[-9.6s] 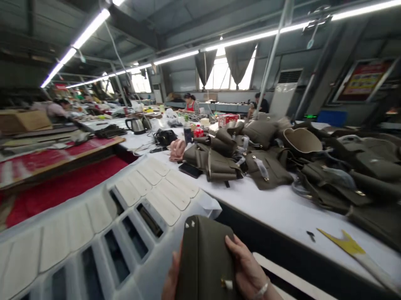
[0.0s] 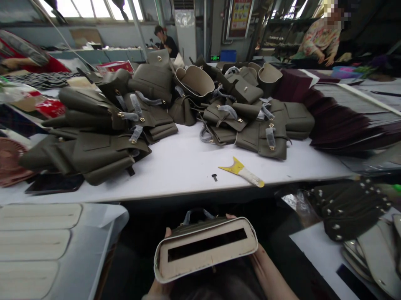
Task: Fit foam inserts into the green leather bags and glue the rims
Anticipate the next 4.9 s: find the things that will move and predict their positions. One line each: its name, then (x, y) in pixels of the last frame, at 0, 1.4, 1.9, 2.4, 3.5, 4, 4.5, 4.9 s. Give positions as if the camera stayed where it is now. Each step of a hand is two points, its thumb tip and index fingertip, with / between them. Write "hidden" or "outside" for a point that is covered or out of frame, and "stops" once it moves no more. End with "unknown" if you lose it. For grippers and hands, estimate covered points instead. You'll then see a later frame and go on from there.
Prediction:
green leather bag with open base: (200, 228) (199, 230) (197, 227) (196, 227) hidden (161, 245) stops
cream slotted foam insert: (207, 247) (205, 250) (204, 247) (202, 248) hidden (136, 274) stops

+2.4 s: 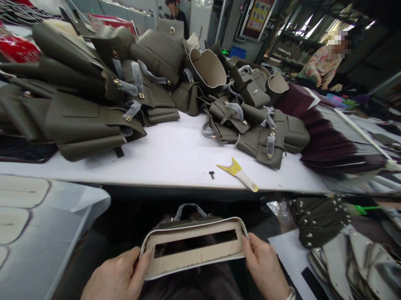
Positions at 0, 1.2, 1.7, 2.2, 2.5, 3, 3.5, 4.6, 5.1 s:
green leather bag with open base: (190, 224) hidden (181, 278) stops
cream slotted foam insert: (194, 247) hidden (177, 271) stops
left hand: (149, 250)/(141, 276) (127, 252)/(137, 263) outside outside outside outside outside outside outside

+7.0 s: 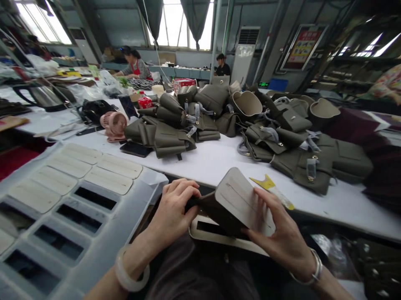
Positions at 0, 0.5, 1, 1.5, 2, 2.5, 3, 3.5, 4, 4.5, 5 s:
green leather bag with open base: (222, 252) (222, 252) (222, 252) (220, 248) (218, 248) (217, 248) (216, 247) (215, 243) (216, 239) (217, 242) (216, 243)
cream oblong base panel: (241, 204) (239, 209) (235, 225) (232, 229) (230, 228) (231, 230) (231, 228) stops
left hand: (195, 204)/(200, 200) (198, 214)/(203, 215) (184, 212)/(191, 210) (188, 213)/(202, 214) (188, 212)/(201, 212) (187, 215)/(198, 211) (187, 218)/(198, 211) (190, 216)/(198, 211) (200, 216)/(203, 212) stops
right hand: (252, 222)/(257, 190) (253, 228)/(250, 196) (246, 237)/(231, 208) (241, 249)/(222, 223) (227, 229)/(222, 226) (220, 230)/(210, 221) (215, 235)/(202, 226) (206, 220)/(201, 224) (208, 210)/(207, 216) (209, 210)/(207, 215) (212, 215)/(204, 216)

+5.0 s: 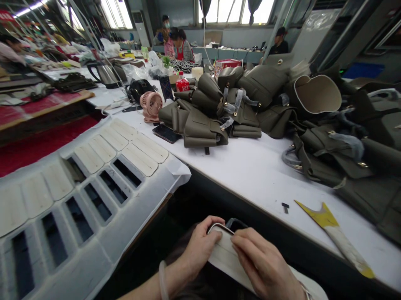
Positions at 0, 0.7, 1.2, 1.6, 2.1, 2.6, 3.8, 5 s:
green leather bag with open base: (238, 287) (246, 268) (251, 274) (251, 270) (251, 266) (257, 253) (262, 250) (267, 247)
cream oblong base panel: (262, 271) (265, 275) (267, 278) (267, 278) (268, 276) (274, 272) (266, 277) (266, 272)
left hand: (219, 236)/(225, 225) (206, 228)/(218, 227) (206, 230)/(217, 228) unknown
right hand: (239, 247)/(228, 243) (225, 263)/(213, 249) (225, 262)/(213, 246) (228, 265)/(212, 247) (227, 261)/(215, 245) (229, 257)/(217, 243) (333, 293)/(284, 270) (325, 278)/(284, 259)

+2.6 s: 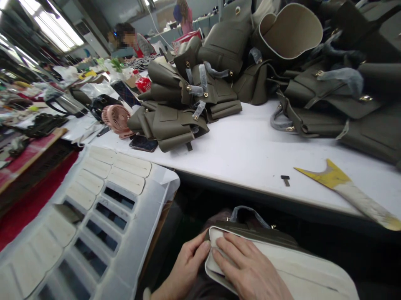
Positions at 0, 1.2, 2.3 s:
green leather bag with open base: (260, 246) (266, 239) (271, 234)
left hand: (211, 243)/(215, 225) outside outside/(350, 294)
right hand: (221, 270)/(212, 251) (358, 268)/(299, 251) (347, 250)/(295, 240)

